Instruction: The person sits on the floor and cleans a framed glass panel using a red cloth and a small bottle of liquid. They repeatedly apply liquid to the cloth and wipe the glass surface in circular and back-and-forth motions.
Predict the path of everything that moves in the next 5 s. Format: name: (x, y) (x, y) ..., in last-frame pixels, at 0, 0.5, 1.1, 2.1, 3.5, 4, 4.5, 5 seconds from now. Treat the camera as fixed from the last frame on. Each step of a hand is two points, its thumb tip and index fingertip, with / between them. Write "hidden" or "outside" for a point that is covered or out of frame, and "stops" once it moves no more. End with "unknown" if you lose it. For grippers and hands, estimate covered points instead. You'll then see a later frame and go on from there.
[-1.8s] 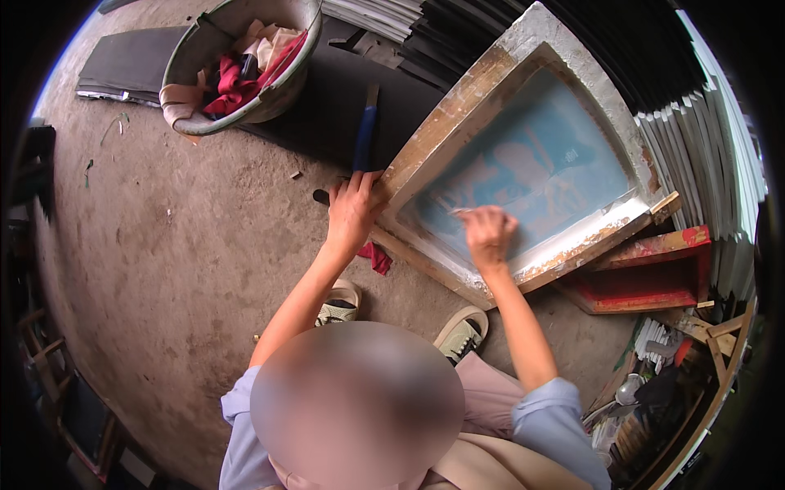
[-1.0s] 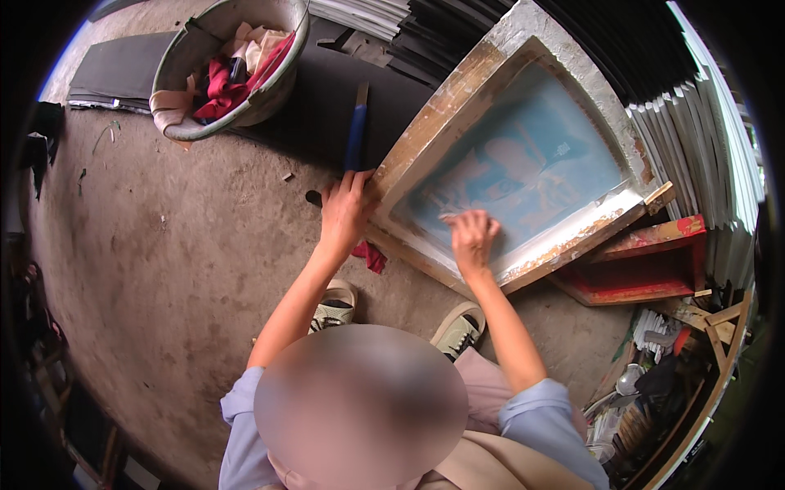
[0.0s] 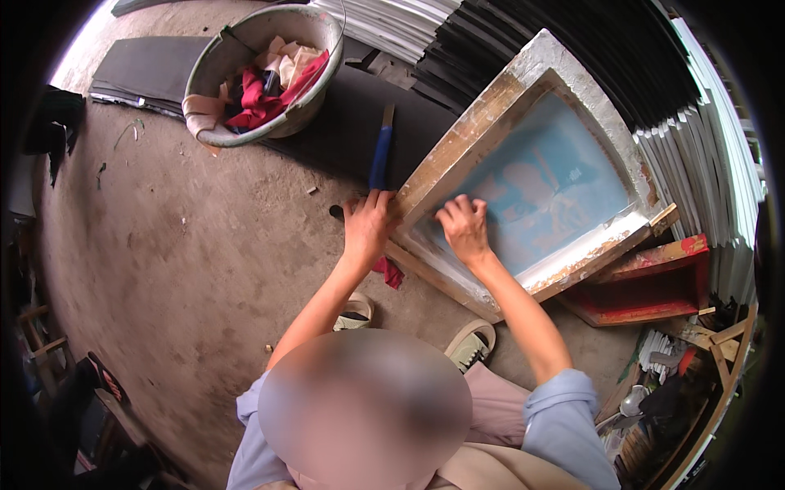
small red cloth: (389, 272) (389, 272) (389, 272) (457, 218) (459, 229) (468, 207) (480, 224) (497, 218)
small beige cloth: (443, 216) (442, 202) (452, 256) (461, 264) stops
left hand: (397, 222)/(392, 194) (397, 221)/(392, 193) (394, 224)/(391, 192) (360, 254)/(364, 243) (392, 274)/(405, 242) (388, 274)/(398, 242) (378, 273)/(392, 243) (387, 273)/(398, 243)
right hand: (444, 222)/(443, 220) (444, 209)/(441, 207) (455, 262)/(451, 257) (467, 221)/(464, 213) (453, 244)/(450, 217) (448, 226)/(458, 195) (465, 245)/(459, 221) (481, 229)/(494, 205)

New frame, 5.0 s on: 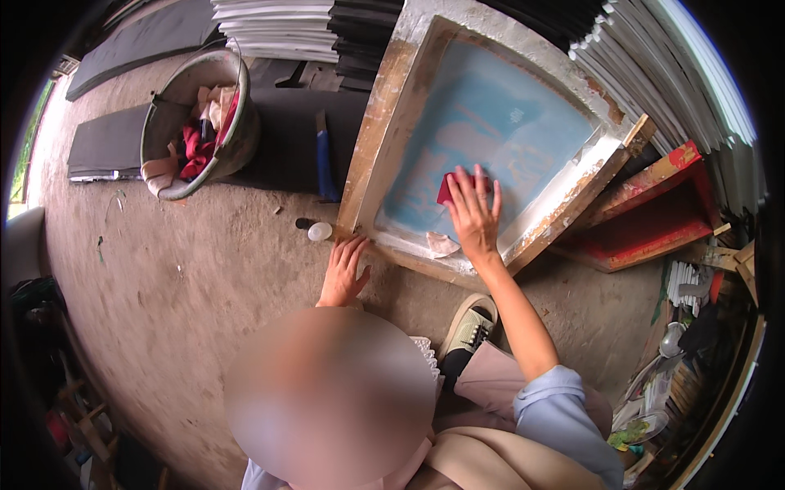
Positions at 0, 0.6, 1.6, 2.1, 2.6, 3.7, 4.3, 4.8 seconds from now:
small red cloth: (456, 187) (450, 186) (461, 191) (473, 173) (425, 192) (529, 171) (395, 263) (378, 258)
small beige cloth: (442, 245) (442, 245) (442, 245) (442, 245) (442, 245) (442, 245) (442, 245) (416, 246)
left hand: (367, 270)/(367, 239) (369, 270)/(368, 241) (368, 270)/(368, 240) (368, 269)/(368, 239) (364, 271)/(366, 241) (369, 244)/(378, 216) (372, 251)/(372, 230) (369, 259)/(370, 248)
right hand: (446, 203)/(448, 175) (445, 203)/(439, 197) (458, 201)/(452, 196) (477, 180)/(472, 175) (437, 212)/(411, 193) (526, 159)/(521, 153) (403, 238)/(399, 224) (411, 264)/(418, 238)

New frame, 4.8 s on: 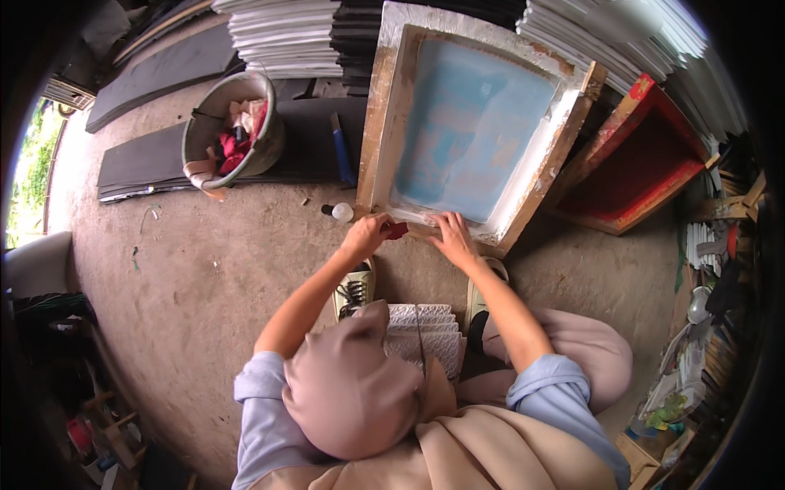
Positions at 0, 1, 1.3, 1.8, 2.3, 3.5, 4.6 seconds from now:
small beige cloth: (430, 219) (361, 151) (349, 120) (338, 137) (361, 160) (401, 207) (367, 212)
left hand: (389, 232)/(389, 224) (344, 139)/(350, 133) (328, 94)/(326, 105) (310, 122)/(310, 127) (323, 138)/(325, 147) (341, 211)/(324, 179) (350, 231)/(346, 206)
right hand: (428, 238)/(432, 213) (388, 125)/(381, 124) (367, 91)/(387, 81) (435, 92)/(415, 112) (400, 141)/(385, 136) (395, 199)/(394, 193) (375, 209)/(371, 206)

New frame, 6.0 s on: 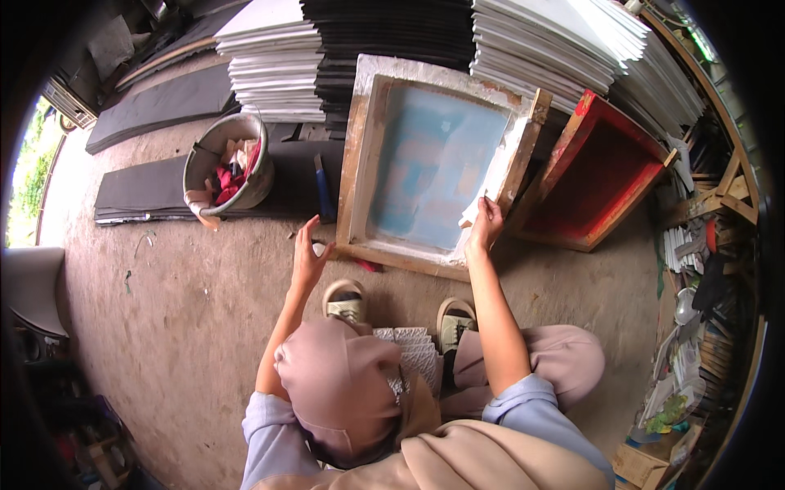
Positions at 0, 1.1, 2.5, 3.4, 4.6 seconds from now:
small beige cloth: (472, 213) (474, 133) (483, 136) (470, 161) (473, 132)
left hand: (332, 245)/(317, 216) (358, 183)/(359, 164) (358, 188)/(359, 170) (352, 184)/(350, 161) (357, 185)/(357, 161)
right hand: (481, 198)/(481, 195) (458, 163)/(451, 139) (475, 158)/(473, 134) (449, 184)/(461, 157) (474, 154)/(468, 130)

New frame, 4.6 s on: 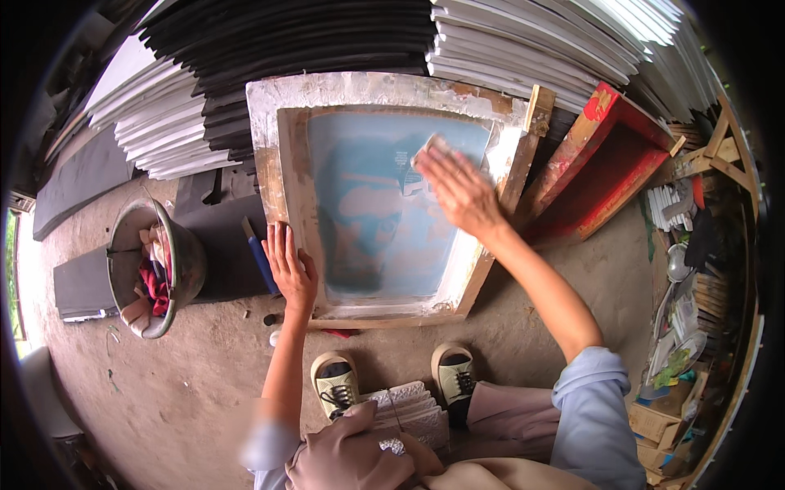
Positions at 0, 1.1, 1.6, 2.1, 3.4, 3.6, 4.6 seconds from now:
small red cloth: (343, 332) (343, 332) (343, 332) (343, 332) (470, 174) (463, 174) (401, 211)
small beige cloth: (434, 153) (427, 168) (432, 176) (375, 261) (366, 284) stops
left hand: (296, 251)/(286, 226) (297, 249)/(287, 226) (300, 249)/(291, 224) (309, 312)/(305, 280) (306, 305)/(294, 284) (298, 298)/(283, 278) (297, 296)/(276, 278)
right hand: (438, 178)/(427, 149) (424, 200)/(405, 178) (426, 205)/(416, 182) (382, 285)/(363, 269) (483, 165)/(484, 154) (428, 181)/(445, 153) (391, 222)/(377, 187)

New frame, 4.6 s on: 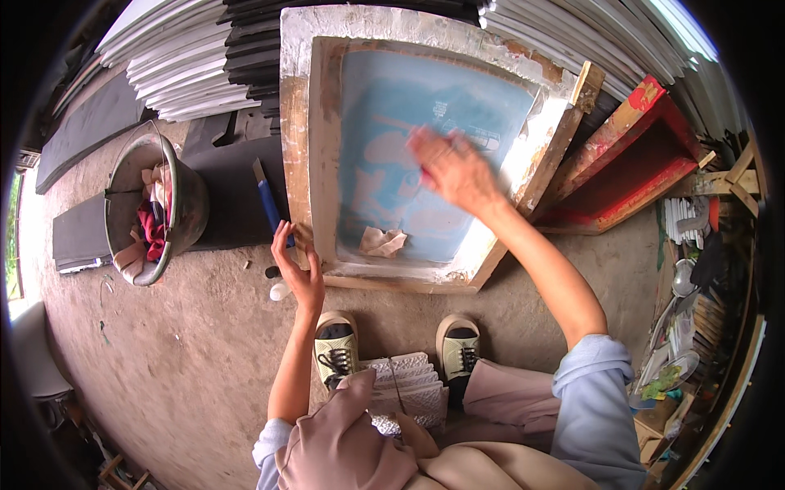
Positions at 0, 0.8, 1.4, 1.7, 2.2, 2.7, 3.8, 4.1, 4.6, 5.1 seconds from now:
small red cloth: (432, 165) (454, 134) (444, 122) (440, 115) (455, 163) (498, 145) (402, 203) (473, 123) (338, 255) (342, 275)
left hand: (306, 245)/(285, 223) (299, 245)/(277, 226) (307, 242)/(286, 224) (306, 240)/(285, 222) (324, 242)/(289, 218) (326, 243)/(291, 219) (331, 248)/(300, 219) (333, 265)/(306, 232) (335, 279)/(304, 250) (337, 283)/(332, 274)
right hand: (417, 177)/(409, 137) (448, 130)/(449, 123) (446, 130)/(441, 124) (444, 120)/(440, 118) (458, 169)/(450, 164) (496, 141)/(499, 138) (392, 239)/(383, 209) (435, 148)/(450, 113) (338, 248)/(334, 238) (388, 249)/(382, 243)

